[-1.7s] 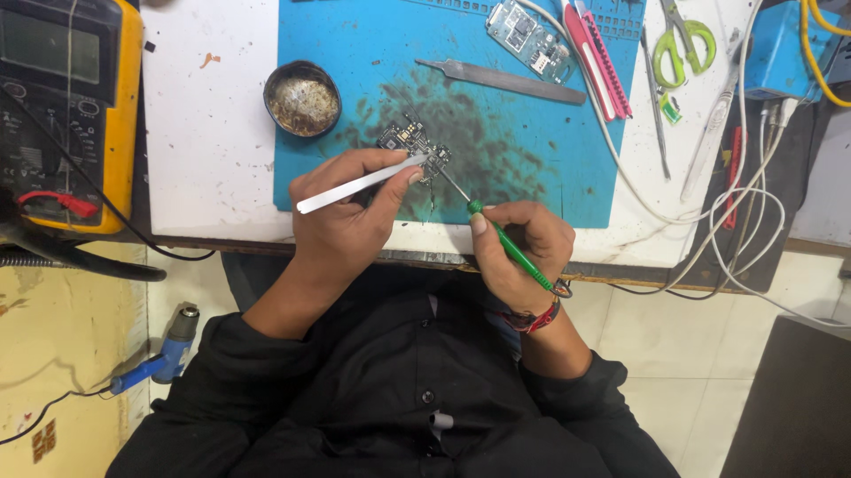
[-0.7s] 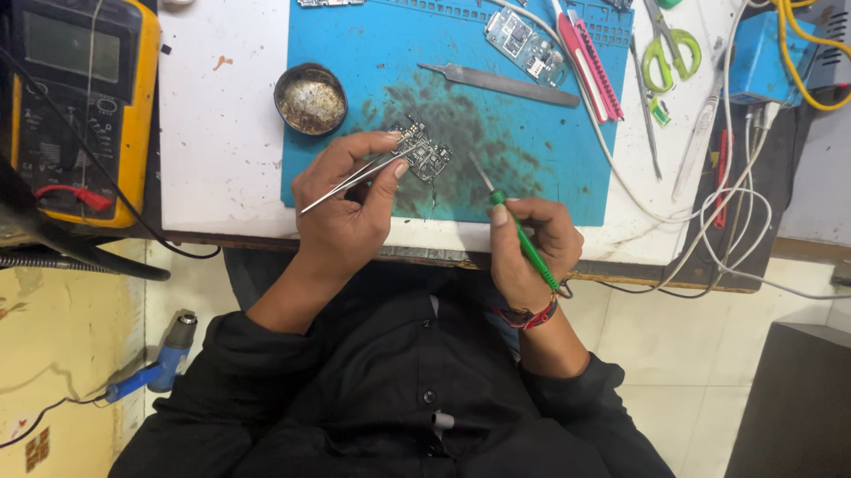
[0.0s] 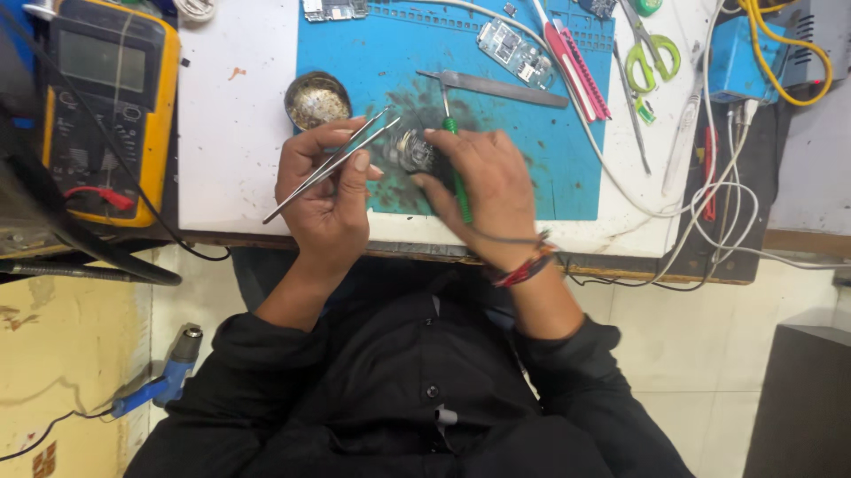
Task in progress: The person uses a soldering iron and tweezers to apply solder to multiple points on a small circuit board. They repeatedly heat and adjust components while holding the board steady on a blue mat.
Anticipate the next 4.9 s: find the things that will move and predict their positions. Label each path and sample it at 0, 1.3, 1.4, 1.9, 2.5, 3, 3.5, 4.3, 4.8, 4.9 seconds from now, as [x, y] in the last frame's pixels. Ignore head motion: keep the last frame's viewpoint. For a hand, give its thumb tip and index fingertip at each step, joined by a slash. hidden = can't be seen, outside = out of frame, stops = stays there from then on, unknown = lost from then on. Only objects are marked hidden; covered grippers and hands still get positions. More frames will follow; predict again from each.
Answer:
green soldering iron: [455, 157] [503, 200] stops
metal tweezers: [332, 167] [368, 172] [368, 169] [370, 174] stops
small black circuit board: [412, 151] [429, 156] stops
left hand: [360, 153]/[342, 135] [402, 160]/[401, 150] [404, 155]/[403, 145] [406, 160]/[402, 152] stops
right hand: [425, 175]/[431, 127] [491, 190]/[499, 187] stops

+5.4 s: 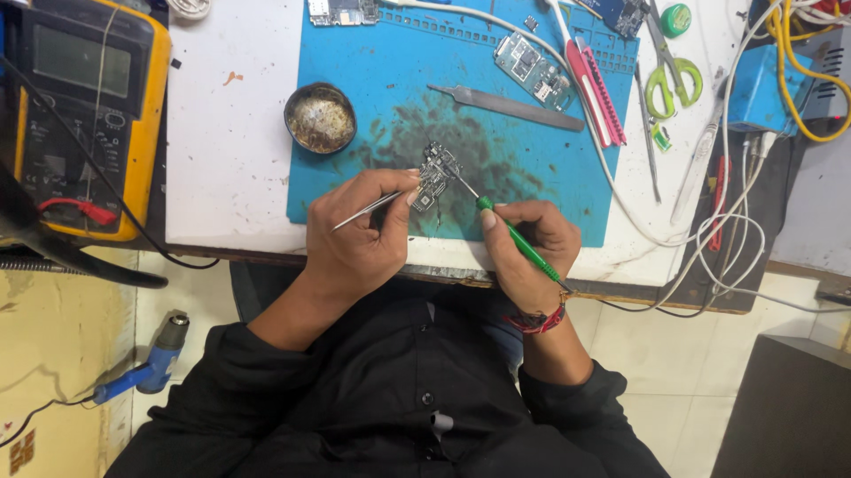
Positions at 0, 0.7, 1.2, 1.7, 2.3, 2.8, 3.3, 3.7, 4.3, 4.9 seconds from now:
green soldering iron: [505, 226] [504, 225] [504, 229] [506, 228] [504, 227] [505, 227] [524, 236] [465, 204] [491, 165] [461, 168]
metal tweezers: [376, 204] [377, 204] [378, 204] [377, 205] [377, 204] [376, 204] [352, 216] [338, 230] [359, 224] [336, 222]
small black circuit board: [433, 177] [433, 177] [433, 177] [433, 177] [433, 177] [433, 177] [433, 177] [421, 180] [430, 176] [413, 175]
left hand: [412, 191]/[408, 183] [414, 191]/[410, 183] [414, 190]/[410, 182] [413, 190]/[409, 182] [413, 190]/[409, 182] [413, 189]/[409, 180] [386, 199]/[371, 187] [381, 223]/[371, 207] [393, 210]/[387, 205] [375, 216]/[360, 195]
right hand: [491, 217]/[500, 212] [490, 216]/[499, 212] [491, 215]/[500, 213] [491, 216]/[500, 213] [489, 216]/[498, 212] [494, 215]/[501, 212] [510, 221]/[510, 197] [440, 222]/[448, 178] [467, 183]/[473, 139] [436, 199]/[444, 143]

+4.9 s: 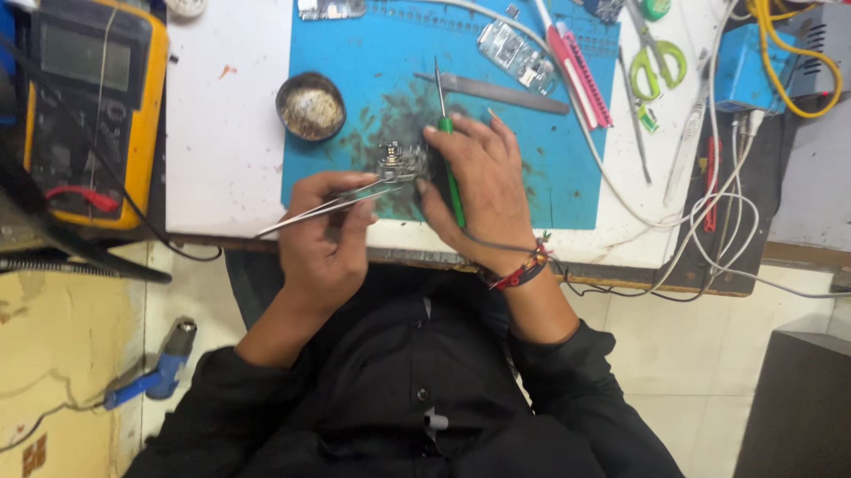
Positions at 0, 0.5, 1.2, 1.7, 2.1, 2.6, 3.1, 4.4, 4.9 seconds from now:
green soldering iron: [448, 153] [519, 179] [494, 123] [555, 213] [557, 216] [577, 205] [587, 200] [483, 229] [484, 228]
metal tweezers: [330, 207] [331, 214] [330, 213] [411, 203] [427, 207] [429, 213] [424, 209] [376, 213] [378, 214]
flat metal file: [495, 93] [495, 93] [537, 101] [516, 131] stops
left hand: [367, 201]/[353, 181] [361, 199]/[356, 185] [365, 197]/[357, 185] [443, 195]/[442, 176] [451, 189]/[456, 175] [452, 192]/[459, 181] [450, 195]/[455, 179] [405, 195]/[401, 187] [405, 195]/[402, 187]
right hand: [427, 185]/[430, 128] [501, 169]/[507, 134] [492, 142]/[475, 119] [543, 194]/[543, 180] [536, 206]/[541, 198] [558, 186]/[565, 178] [574, 182]/[584, 176] [472, 220]/[484, 218] [471, 220]/[482, 218]

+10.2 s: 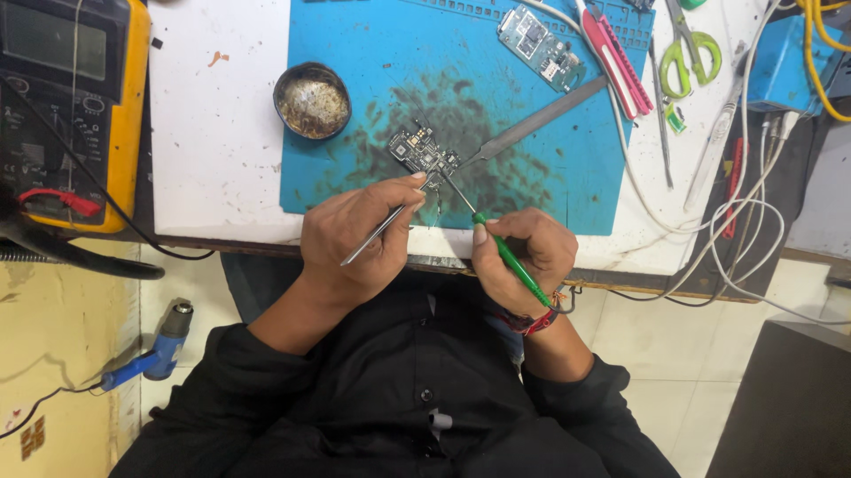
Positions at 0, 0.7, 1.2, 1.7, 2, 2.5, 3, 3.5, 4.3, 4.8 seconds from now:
metal tweezers: [386, 223] [387, 222] [388, 222] [388, 225] [389, 224] [389, 223] [390, 223] [368, 210] stops
left hand: [417, 200]/[411, 196] [418, 200]/[413, 194] [419, 200]/[414, 194] [418, 201]/[413, 196] [419, 201]/[414, 195] [418, 202]/[415, 195] [420, 201]/[414, 197] [405, 188]/[396, 182] stops

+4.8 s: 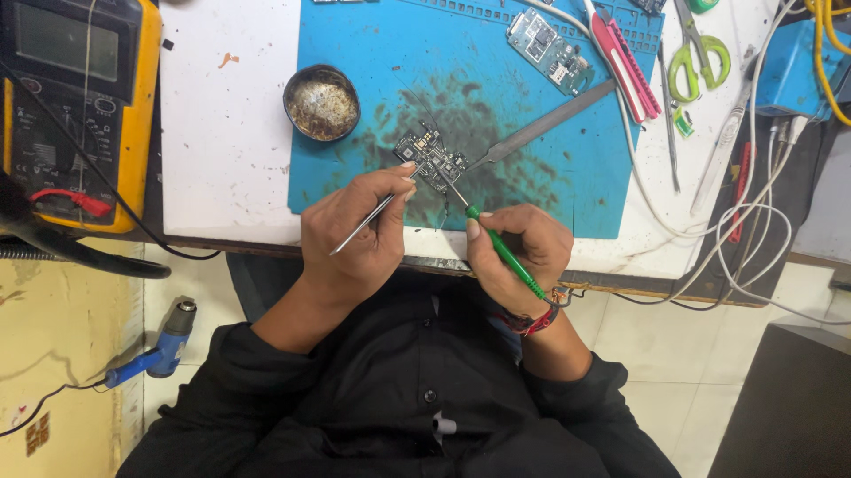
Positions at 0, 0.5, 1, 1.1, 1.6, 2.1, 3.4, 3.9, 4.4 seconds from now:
green soldering iron: [491, 232] [492, 230] [494, 234] [496, 234] [491, 176] [463, 163] [498, 220] stops
metal tweezers: [375, 211] [374, 213] [375, 212] [376, 213] [341, 196] [325, 193] [367, 211] stops
small black circuit board: [431, 154] [431, 154] [431, 154] [431, 154] [431, 154] [416, 167] [427, 150] stops
left hand: [409, 186]/[401, 181] [406, 187]/[402, 182] [408, 187]/[400, 182] [407, 187]/[402, 182] [386, 182]/[372, 171] [368, 180]/[351, 167] [402, 190]/[390, 189] stops
right hand: [477, 218]/[489, 219] [478, 219]/[490, 220] [482, 219]/[495, 222] [482, 221]/[494, 224] [472, 197]/[476, 153] [422, 203]/[450, 133] [484, 211]/[495, 207] stops

